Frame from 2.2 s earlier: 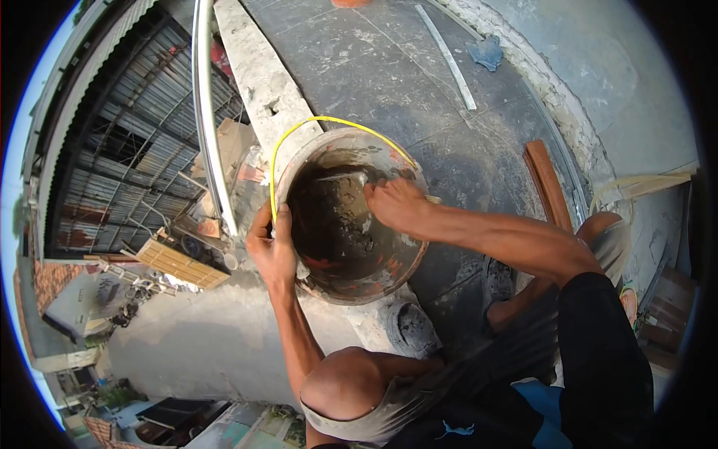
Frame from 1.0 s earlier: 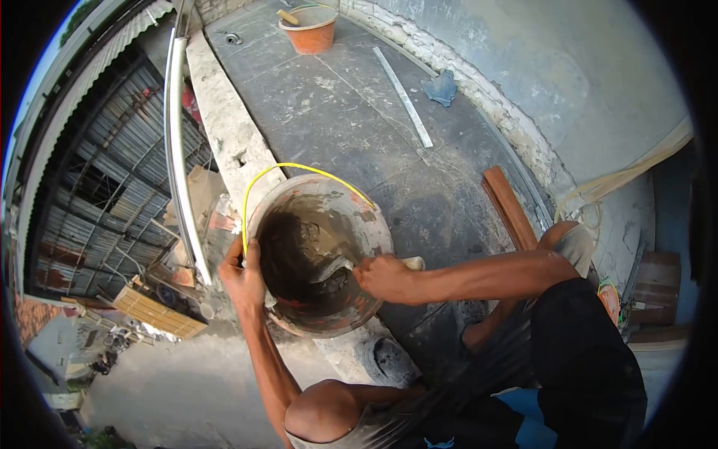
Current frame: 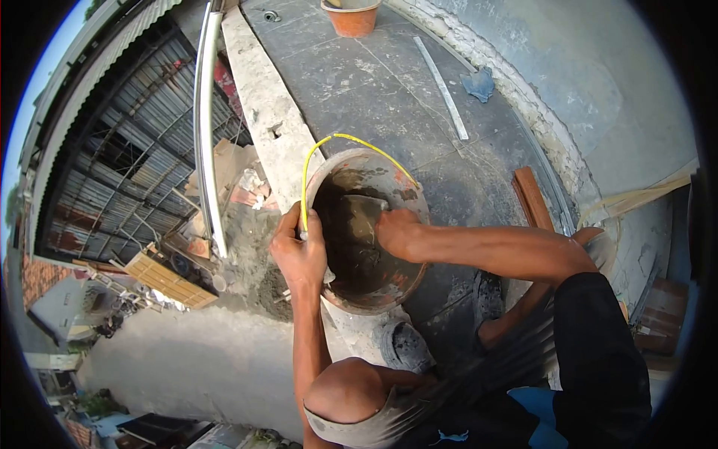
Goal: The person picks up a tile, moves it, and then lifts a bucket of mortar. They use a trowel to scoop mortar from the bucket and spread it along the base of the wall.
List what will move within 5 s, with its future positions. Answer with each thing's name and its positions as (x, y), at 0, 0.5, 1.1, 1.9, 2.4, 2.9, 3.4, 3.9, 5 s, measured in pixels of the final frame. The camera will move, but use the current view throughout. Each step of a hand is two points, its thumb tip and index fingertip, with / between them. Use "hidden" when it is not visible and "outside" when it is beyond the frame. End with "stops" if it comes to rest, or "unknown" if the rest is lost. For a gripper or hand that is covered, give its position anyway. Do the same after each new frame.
wide mortar-covered trowel with wooden handle: (376, 210) (382, 246) (383, 228) (390, 236) (376, 219) (384, 227) (384, 229) (378, 214) (362, 195)
left hand: (306, 213)/(296, 206) (293, 216)/(284, 209) (297, 210)/(288, 204) (305, 209)/(295, 201) (296, 213)/(287, 207) (295, 210)/(286, 204) (305, 207)/(295, 197) (292, 211)/(282, 206) (301, 201)/(292, 191)
right hand: (394, 240)/(391, 236) (404, 268)/(406, 268) (400, 246)/(401, 243) (405, 257)/(412, 247) (398, 228)/(398, 226) (409, 240)/(411, 230) (406, 243)/(414, 239) (395, 228)/(398, 229) (381, 210)/(380, 203)

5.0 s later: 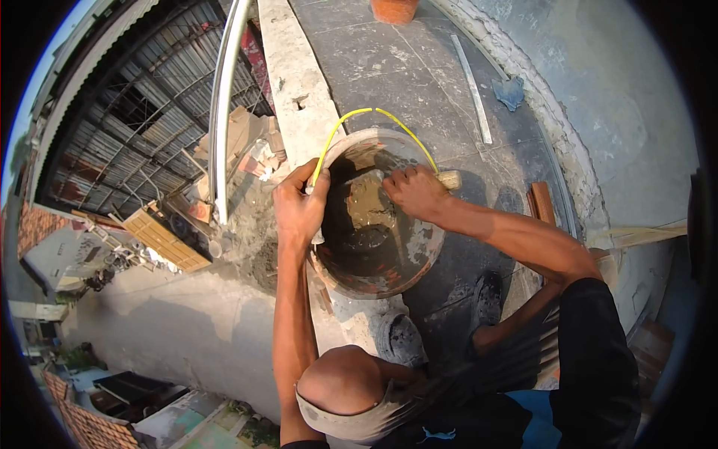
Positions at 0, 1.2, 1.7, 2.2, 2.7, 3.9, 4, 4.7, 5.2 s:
orange mortar bucket with yellow handle: (376, 213) (380, 209) (389, 212) (383, 213) (384, 209) (385, 213) (381, 213) (391, 211) (380, 206)
wide mortar-covered trowel with wooden handle: (384, 178) (376, 173) (400, 214) (398, 217) (399, 229) (402, 222) (410, 220) (413, 205) (398, 179)
left hand: (325, 173)/(315, 162) (324, 187)/(314, 176) (335, 193)/(326, 181) (327, 192)/(316, 180) (328, 187)/(316, 176) (327, 193)/(315, 179) (323, 195)/(312, 184) (337, 191)/(325, 177) (318, 194)/(304, 181)
right hand: (401, 197)/(401, 190) (399, 195)/(403, 187) (415, 237)/(417, 225) (415, 232)/(419, 231) (424, 252)/(426, 244) (425, 241)/(428, 237) (433, 243)/(437, 237) (432, 223)/(437, 224) (417, 198)/(422, 199)

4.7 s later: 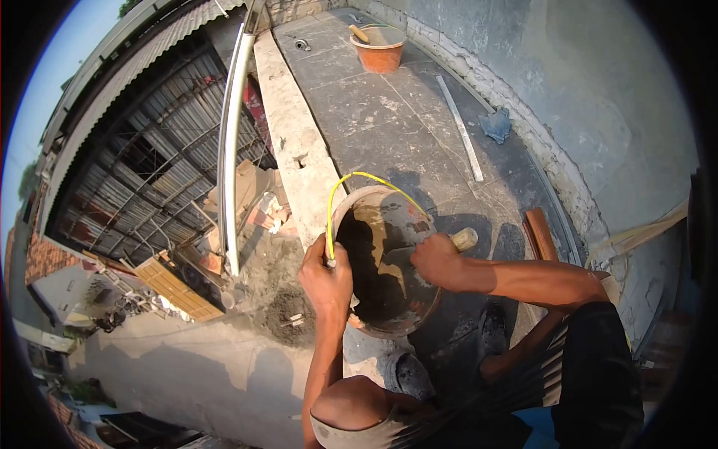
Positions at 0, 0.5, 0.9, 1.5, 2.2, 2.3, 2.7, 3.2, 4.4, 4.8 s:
orange mortar bucket with yellow handle: (385, 260) (372, 261) (386, 256) (635, 103) outside outside (291, 15) (272, 81) (278, 81) (278, 81)
wide mortar-covered trowel with wooden handle: (408, 251) (392, 230) (420, 217) (657, 86) outside outside outside (283, 63) stops
pointed trowel with wooden handle: (361, 36) (361, 36) (361, 36) (361, 36) (361, 36) (361, 36) (361, 36) (361, 42) (359, 17) (301, 25)
left hand: (334, 247)/(323, 235) (319, 250)/(306, 238) (341, 267)/(330, 251) unknown
right hand: (426, 266)/(430, 267) (410, 245)/(415, 245) (452, 230)/(446, 219) unknown

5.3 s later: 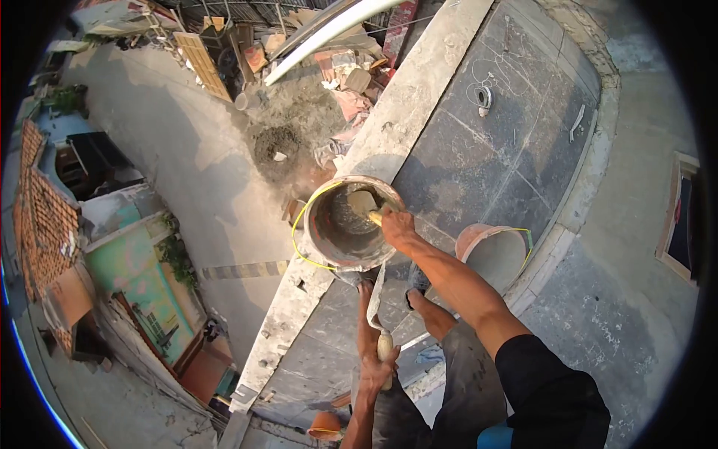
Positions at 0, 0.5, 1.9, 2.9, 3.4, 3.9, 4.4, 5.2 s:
orange mortar bucket with yellow handle: (353, 223) (353, 223) (353, 223) (353, 223) (353, 223) (346, 220) (411, 298) (535, 403)
wide mortar-covered trowel with wooden handle: (369, 210) (382, 233) (380, 226) (380, 226) (380, 226) (370, 230) (494, 348) (551, 406)
pointed trowel with wooden handle: (376, 314) (357, 308) (376, 295) (496, 275) (438, 322) (453, 304) stops
left hand: (399, 348)/(390, 350) (376, 326)/(377, 332) (395, 328)/(380, 310) (342, 298)/(334, 291) (346, 268)/(331, 271) (345, 261)/(337, 251) (388, 344)/(377, 320) outside/(468, 438)
right hand: (386, 230)/(388, 216) (398, 260)/(408, 240) (411, 260)/(417, 254) (481, 295)/(490, 295) (433, 312)/(437, 317) (442, 307)/(447, 308) (495, 353)/(505, 338) (539, 433)/(546, 417)

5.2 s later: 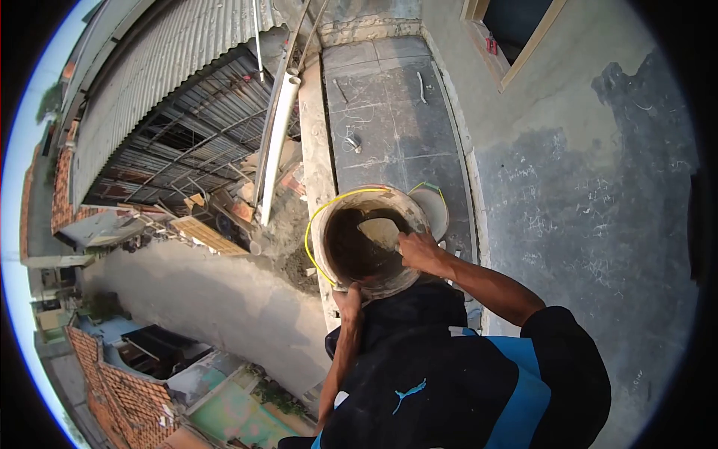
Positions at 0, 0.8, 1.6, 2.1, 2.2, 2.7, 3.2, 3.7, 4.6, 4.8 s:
orange mortar bucket with yellow handle: (370, 241) (415, 320) (450, 343) (440, 328) (442, 328) (446, 316) (437, 300) (436, 308) (432, 304) (435, 310)
wide mortar-covered trowel with wooden handle: (393, 238) (433, 322) (443, 350) (426, 342) (429, 343) (459, 358) (473, 360) (477, 364) stops
left hand: (355, 283)/(350, 276) (382, 340)/(373, 315) (430, 342)/(437, 324) (417, 335)/(421, 319) (422, 335)/(424, 321) (434, 319)/(436, 311) (423, 309)/(424, 299) (418, 317)/(423, 309) (419, 315)/(422, 302) (421, 319)/(427, 307)
right hand: (409, 257)/(406, 246) (446, 342)/(452, 335) (448, 354)/(447, 347) (425, 355)/(433, 348) (428, 354)/(437, 348) (451, 365)/(458, 364) (463, 366)/(467, 366) (472, 366)/(470, 370) (472, 367)/(474, 371) (475, 369)/(476, 372)

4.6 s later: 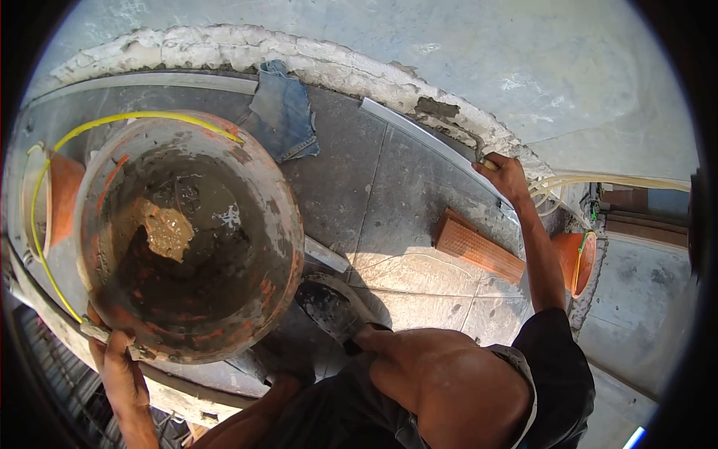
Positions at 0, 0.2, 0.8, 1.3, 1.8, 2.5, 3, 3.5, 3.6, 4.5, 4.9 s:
orange mortar bucket with yellow handle: (191, 236) (183, 241) (169, 248) (142, 287) (138, 290) (120, 304) (106, 317) (59, 304) (52, 296) (59, 258) (71, 256)
wide mortar-covered trowel with wooden handle: (476, 148) (487, 144) (291, 216) (169, 258) (159, 279) (250, 218) (152, 252) (89, 278) (84, 255) (83, 201) (91, 150)
left hand: (122, 334)/(104, 294) (123, 343)/(105, 291) (126, 309)/(113, 273) (115, 341)/(97, 313) (111, 325)/(100, 322) (128, 318)/(96, 285) (121, 331)/(105, 313) (55, 329)/(51, 322) (50, 321)/(46, 316) (55, 300)/(57, 308) (66, 310)/(65, 311)
right hand: (478, 165)/(489, 165) (488, 159)/(496, 161) (358, 214)/(360, 189) (193, 234)/(177, 220) (177, 258)/(158, 248) (228, 256)/(213, 243) (220, 306)/(207, 280) (114, 301)/(110, 277) (103, 273)/(102, 250) (97, 217)/(105, 195) (102, 176)/(115, 166)

